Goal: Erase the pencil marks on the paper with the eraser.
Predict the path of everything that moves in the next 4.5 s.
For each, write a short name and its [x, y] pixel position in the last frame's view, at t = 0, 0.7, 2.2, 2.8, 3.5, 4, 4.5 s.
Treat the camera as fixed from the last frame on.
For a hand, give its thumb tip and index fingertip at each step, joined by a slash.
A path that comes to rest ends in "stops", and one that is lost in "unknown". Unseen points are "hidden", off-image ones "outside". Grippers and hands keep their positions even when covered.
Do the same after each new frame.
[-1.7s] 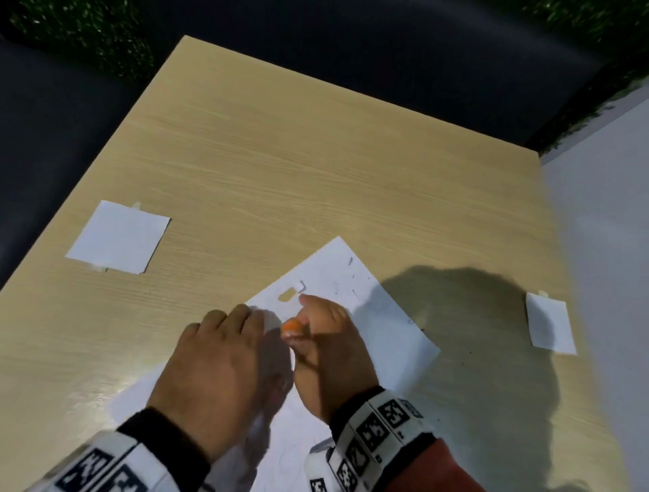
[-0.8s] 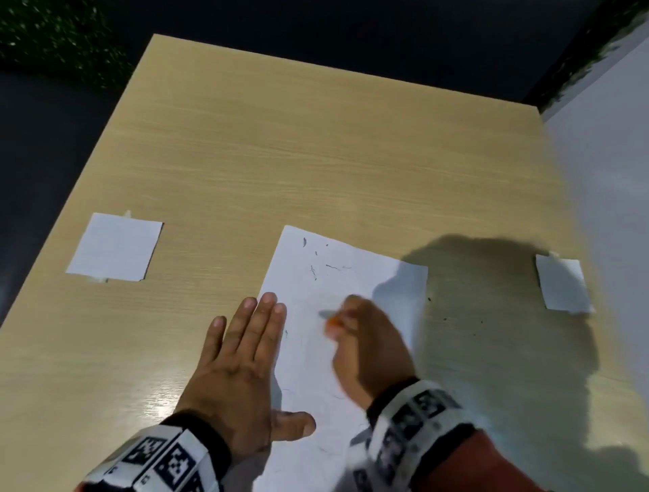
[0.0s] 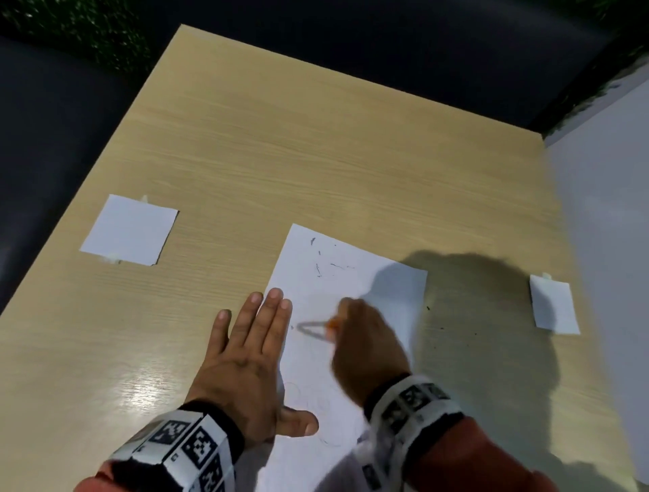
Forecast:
orange eraser: [334, 325] [294, 347] [285, 346] [344, 338] [324, 372] [327, 353] [369, 335]
left hand: [320, 426]/[277, 323] [321, 417]/[282, 318] [307, 409]/[279, 320] [321, 422]/[278, 320] [324, 423]/[276, 318] stops
right hand: [335, 315]/[329, 318] [298, 350]/[296, 343] [290, 352]/[282, 350] [347, 331]/[343, 322] [335, 364]/[324, 367] [339, 342]/[332, 345] [370, 326]/[369, 332]

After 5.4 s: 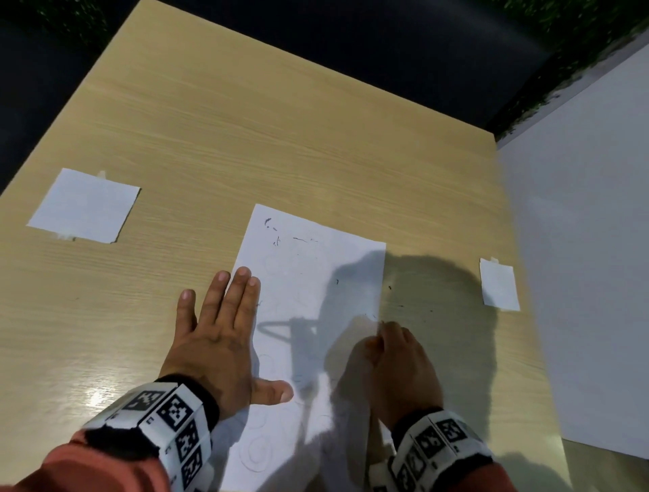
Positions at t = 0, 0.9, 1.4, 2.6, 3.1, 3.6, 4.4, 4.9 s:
large white paper sheet with pencil marks: [302, 343] [302, 343] [302, 343] [302, 343] [302, 343] [302, 343] [302, 343] [291, 323]
orange eraser: [373, 345] [332, 356] [272, 337] [354, 315] [303, 320] [259, 341] [282, 295] [332, 371]
left hand: [301, 384]/[246, 273] [302, 382]/[245, 274] [281, 360]/[246, 274] [282, 394]/[246, 278] [278, 397]/[245, 280] [281, 386]/[246, 276] [281, 394]/[245, 280] [282, 398]/[216, 337]
right hand: [380, 337]/[381, 345] [334, 358]/[333, 363] [275, 341]/[273, 342] [357, 312]/[358, 321] [303, 320]/[304, 319] [262, 360]/[264, 350] [287, 298]/[285, 290] [328, 380]/[331, 383]

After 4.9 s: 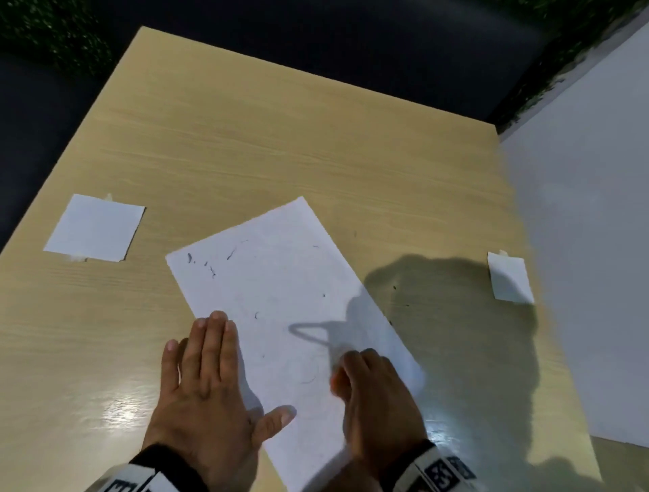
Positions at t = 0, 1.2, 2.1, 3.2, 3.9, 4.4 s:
large white paper sheet with pencil marks: [296, 330] [265, 339] stops
orange eraser: [338, 376] [346, 318] [353, 304] [331, 322] [291, 358] [345, 333]
left hand: [289, 405]/[224, 348] [291, 402]/[268, 342] [292, 399]/[265, 342] [295, 402]/[271, 342] stops
right hand: [335, 386]/[337, 389] [354, 325]/[347, 329] [349, 298]/[357, 307] [339, 318]/[329, 311] [295, 357]/[290, 350] [341, 335]/[338, 339]

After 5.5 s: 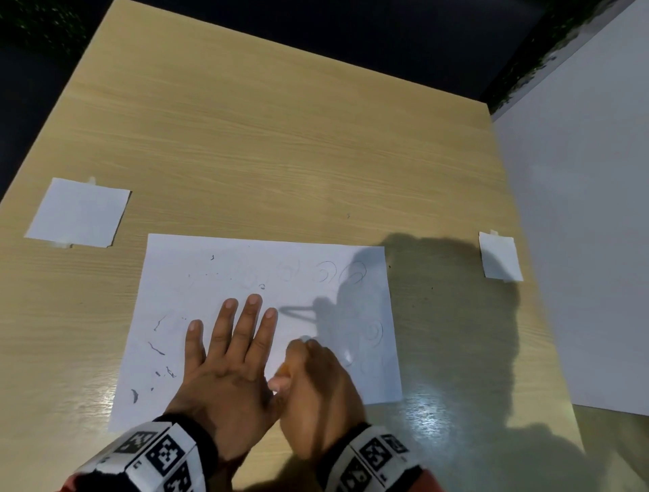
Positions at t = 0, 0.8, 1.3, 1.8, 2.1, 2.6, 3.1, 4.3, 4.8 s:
orange eraser: [283, 371] [363, 360] [303, 390] [326, 382] [287, 376] [326, 343] [406, 358] [306, 309] [332, 246]
left hand: [286, 380]/[266, 319] [292, 400]/[264, 322] [297, 396]/[267, 320] [295, 400]/[267, 317] [289, 405]/[266, 320] [293, 402]/[265, 320] [293, 407]/[264, 324] stops
right hand: [289, 354]/[287, 370] [358, 354]/[364, 359] [305, 399]/[302, 398] [327, 391]/[327, 384] [291, 393]/[290, 388] [323, 340]/[326, 345] [385, 354]/[392, 360] [312, 311]/[308, 316] [343, 259]/[335, 254]

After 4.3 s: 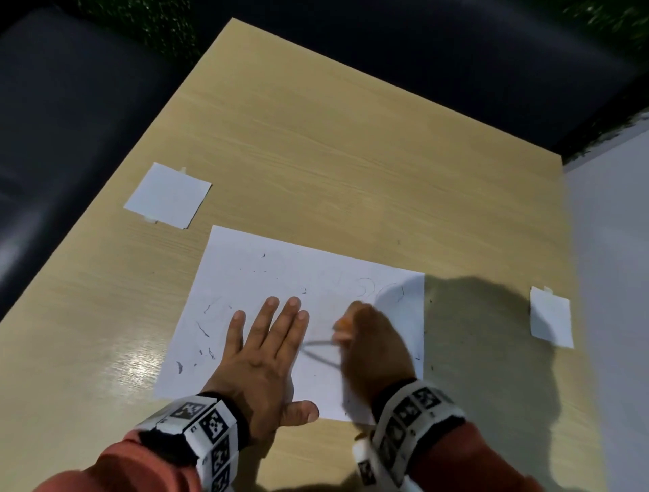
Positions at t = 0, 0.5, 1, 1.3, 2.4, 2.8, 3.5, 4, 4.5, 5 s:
orange eraser: [343, 325] [378, 269] [381, 270] [390, 274] [337, 273] [371, 277] [372, 301] [359, 307] [362, 315] [397, 310]
right hand: [348, 327]/[343, 331] [386, 284]/[380, 277] [382, 273]/[382, 279] [395, 274]/[392, 277] [346, 285]/[335, 282] [373, 281]/[370, 285] [368, 303]/[373, 311] [364, 314]/[365, 320] [361, 315]/[362, 322] [393, 312]/[396, 320]

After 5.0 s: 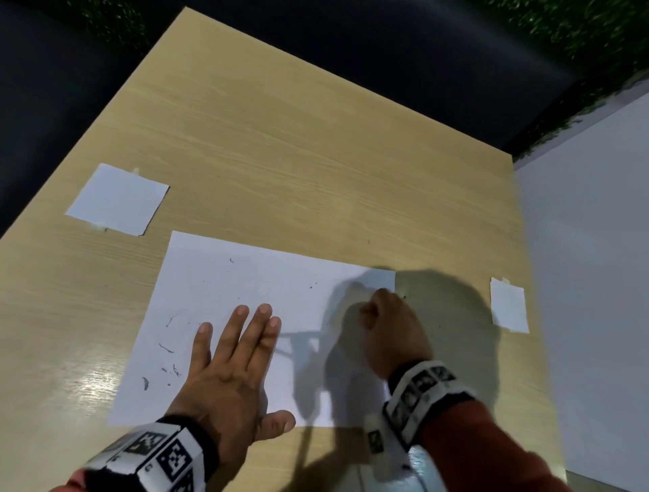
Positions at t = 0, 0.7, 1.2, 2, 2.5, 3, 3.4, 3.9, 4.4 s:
large white paper sheet with pencil marks: [268, 332] [268, 332] [268, 332] [239, 327] stops
orange eraser: [369, 309] [292, 391] [349, 373] [334, 385] [327, 375] [379, 330] [375, 336] [361, 342] [320, 360]
left hand: [291, 423]/[268, 334] [290, 422]/[264, 334] [288, 422]/[261, 336] [266, 379]/[242, 305] [267, 381]/[259, 320] [269, 386]/[259, 324] [272, 385]/[265, 316] stops
right hand: [366, 312]/[369, 320] [302, 409]/[298, 407] [350, 377]/[345, 383] [328, 388]/[329, 395] [319, 376]/[321, 376] [376, 327]/[376, 328] [375, 338]/[373, 337] [356, 339]/[357, 342] [329, 366]/[322, 363]

